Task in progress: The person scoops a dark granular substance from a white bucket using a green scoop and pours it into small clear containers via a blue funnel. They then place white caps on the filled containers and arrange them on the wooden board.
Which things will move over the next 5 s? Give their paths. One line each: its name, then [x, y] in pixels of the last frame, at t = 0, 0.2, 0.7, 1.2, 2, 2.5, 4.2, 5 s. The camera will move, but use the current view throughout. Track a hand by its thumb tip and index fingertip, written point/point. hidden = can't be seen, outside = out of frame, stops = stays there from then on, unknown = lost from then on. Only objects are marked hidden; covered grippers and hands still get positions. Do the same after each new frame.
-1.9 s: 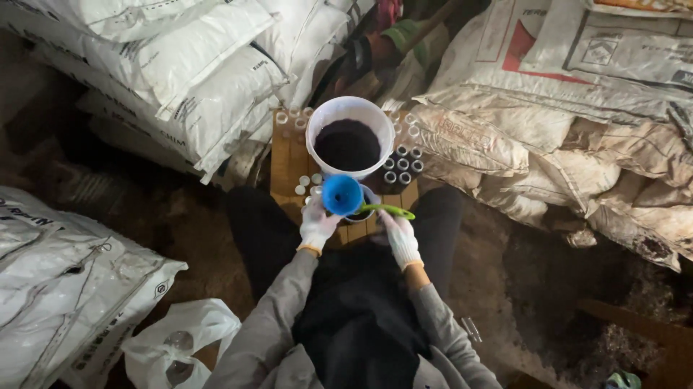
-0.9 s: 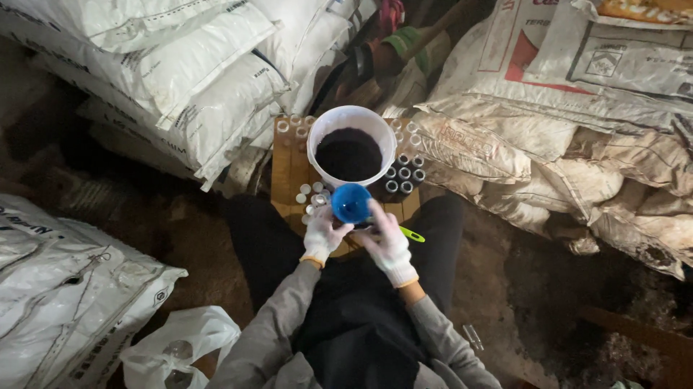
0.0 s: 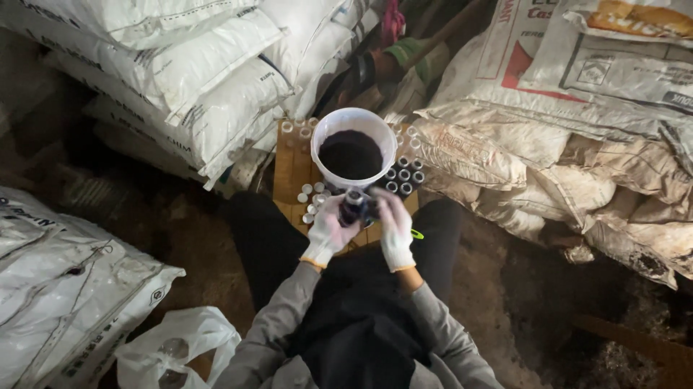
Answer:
small bottle with dark contents: [352, 207] [362, 216] [385, 255] [379, 239] [399, 258] [387, 226] [379, 220] [382, 212]
small dark rag: [370, 210] [378, 189] hidden hidden hidden [437, 199] hidden hidden
left hand: [359, 208]/[351, 200] [346, 226]/[373, 201] [391, 247]/[382, 251] [411, 243]/[407, 245] [421, 239]/[401, 245] [374, 264]/[392, 253] [359, 220]/[368, 222] [365, 211]/[378, 198]
right hand: [379, 203]/[372, 191] [369, 198]/[371, 171] [370, 277]/[382, 271] [354, 221]/[360, 226] [394, 293]/[410, 273] [435, 181]/[423, 186] [402, 198]/[375, 190] [359, 205]/[371, 193]

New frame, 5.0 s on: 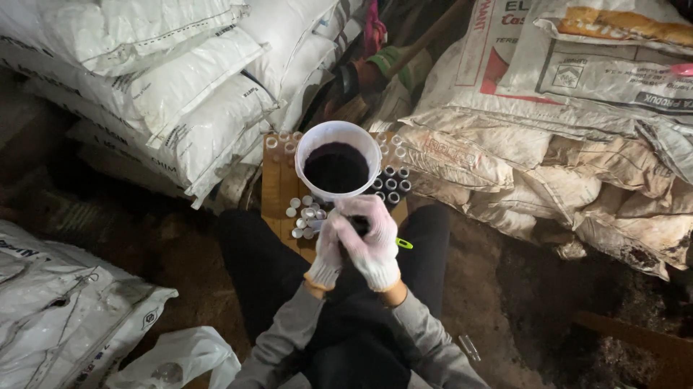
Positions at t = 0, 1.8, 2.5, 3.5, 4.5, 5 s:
small bottle with dark contents: [356, 226] [344, 222] [325, 214] [335, 221] [335, 226] [353, 222]
left hand: [341, 225]/[355, 210] [327, 222]/[338, 213] [323, 210]/[320, 212] [320, 221]/[336, 208] [322, 216]/[322, 213] [336, 225]/[339, 217]
right hand: [328, 221]/[339, 209] [342, 218]/[344, 190] [342, 239]/[344, 219] [341, 245]/[339, 244] [349, 234]/[350, 217] [333, 230]/[338, 212]

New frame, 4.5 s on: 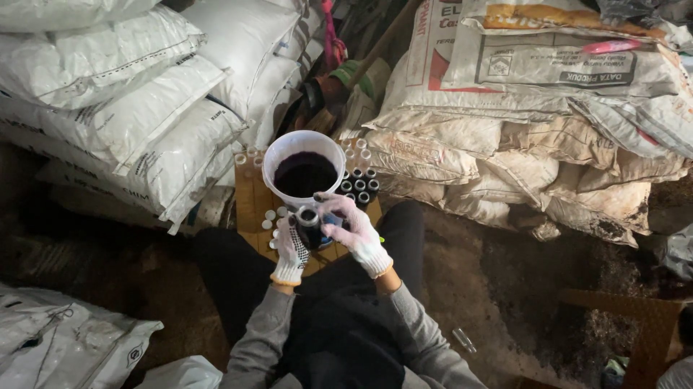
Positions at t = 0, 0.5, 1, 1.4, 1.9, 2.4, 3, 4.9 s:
small bottle with dark contents: [309, 226] [327, 220] [322, 214] [332, 226] [385, 212] [402, 199] [382, 186] [375, 186]
left hand: [297, 218]/[297, 216] [313, 228]/[316, 219] [342, 235]/[340, 212] [347, 252]/[342, 221] [377, 238]/[377, 218] [376, 225]/[380, 204] [366, 207]/[368, 178] [370, 206]/[369, 171]
right hand: [318, 229]/[318, 213] [303, 227]/[307, 209] [300, 217]/[304, 202] [317, 243]/[314, 231] [363, 226]/[361, 200] [381, 210]/[389, 195] [369, 197]/[380, 189] [382, 202]/[389, 173]

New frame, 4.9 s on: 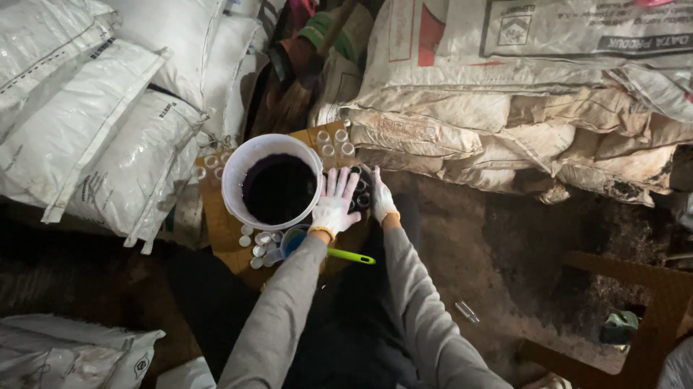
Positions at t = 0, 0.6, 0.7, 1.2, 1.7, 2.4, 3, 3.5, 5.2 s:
blue funnel: [293, 243] [293, 243] [293, 243] [293, 243] [293, 243] [293, 243] [293, 243] [293, 243] [277, 278]
small clear bottle: [220, 174] [220, 174] [220, 174] [220, 174] [220, 174] [217, 211] [214, 242] [215, 244] [280, 281]
left hand: [360, 216]/[354, 175] [361, 211]/[349, 178] [362, 211]/[349, 178] [358, 209]/[348, 176] [307, 226]/[306, 221] [227, 232]/[221, 219] [244, 228]/[237, 227] [240, 225]/[236, 217] [280, 268]/[273, 261]
right hand: [374, 198]/[378, 165] [364, 182]/[362, 165] [363, 182]/[360, 166] [372, 172]/[366, 156] [317, 201]/[319, 207] [221, 208]/[230, 180] [266, 181]/[264, 174] [228, 244]/[239, 239] [289, 306]/[281, 288]

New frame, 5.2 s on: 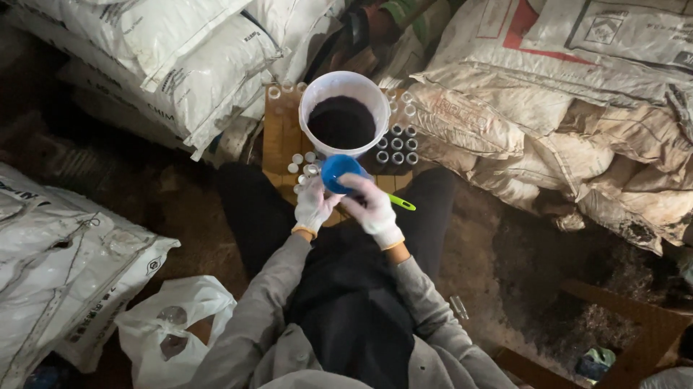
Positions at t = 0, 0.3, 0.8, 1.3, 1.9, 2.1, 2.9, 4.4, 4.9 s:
blue funnel: [341, 174] [322, 170] [323, 169] [323, 169] [336, 175] [334, 171] [341, 172] [344, 170] [344, 167]
green scoop: [397, 201] [397, 201] [374, 188] [371, 188] [375, 189] [377, 187] [403, 183] [340, 191] [325, 189]
small dark rag: hidden [366, 219] [382, 207] hidden hidden hidden [413, 199] hidden hidden
left hand: [331, 184]/[325, 179] [340, 186]/[325, 179] stops
right hand: [344, 199]/[344, 179] [365, 196]/[366, 197] [387, 185]/[385, 182] [375, 191]/[375, 184] [374, 190]/[374, 183] [381, 188]/[380, 181] [424, 177]/[418, 171] [400, 208]/[385, 195] [375, 214]/[371, 195]

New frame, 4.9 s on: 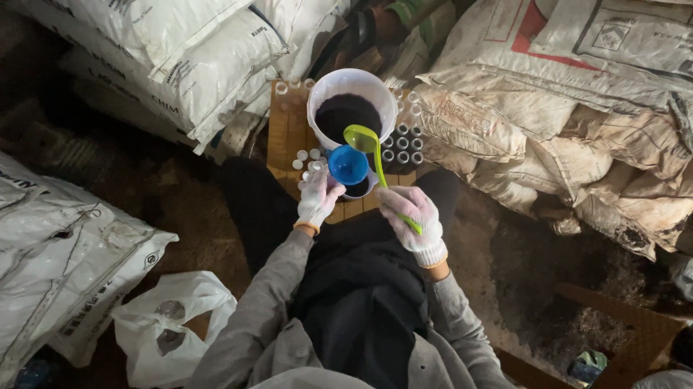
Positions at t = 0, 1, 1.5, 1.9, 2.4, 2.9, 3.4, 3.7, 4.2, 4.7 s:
green scoop: [379, 171] [365, 175] [410, 176] [377, 189] [374, 192] [373, 190] [375, 190] [379, 192] [413, 176] [384, 167]
small dark rag: hidden hidden [416, 197] [383, 205] [383, 203] [383, 203] [384, 203] [389, 205] [425, 195] hidden
right hand: [380, 213]/[376, 194] [370, 213]/[366, 198] [427, 187]/[426, 177] [390, 192]/[388, 185] [395, 187]/[392, 186] [392, 186]/[391, 186] [392, 184]/[391, 185] [401, 185]/[399, 185] [447, 178]/[440, 177] [402, 189]/[400, 171]

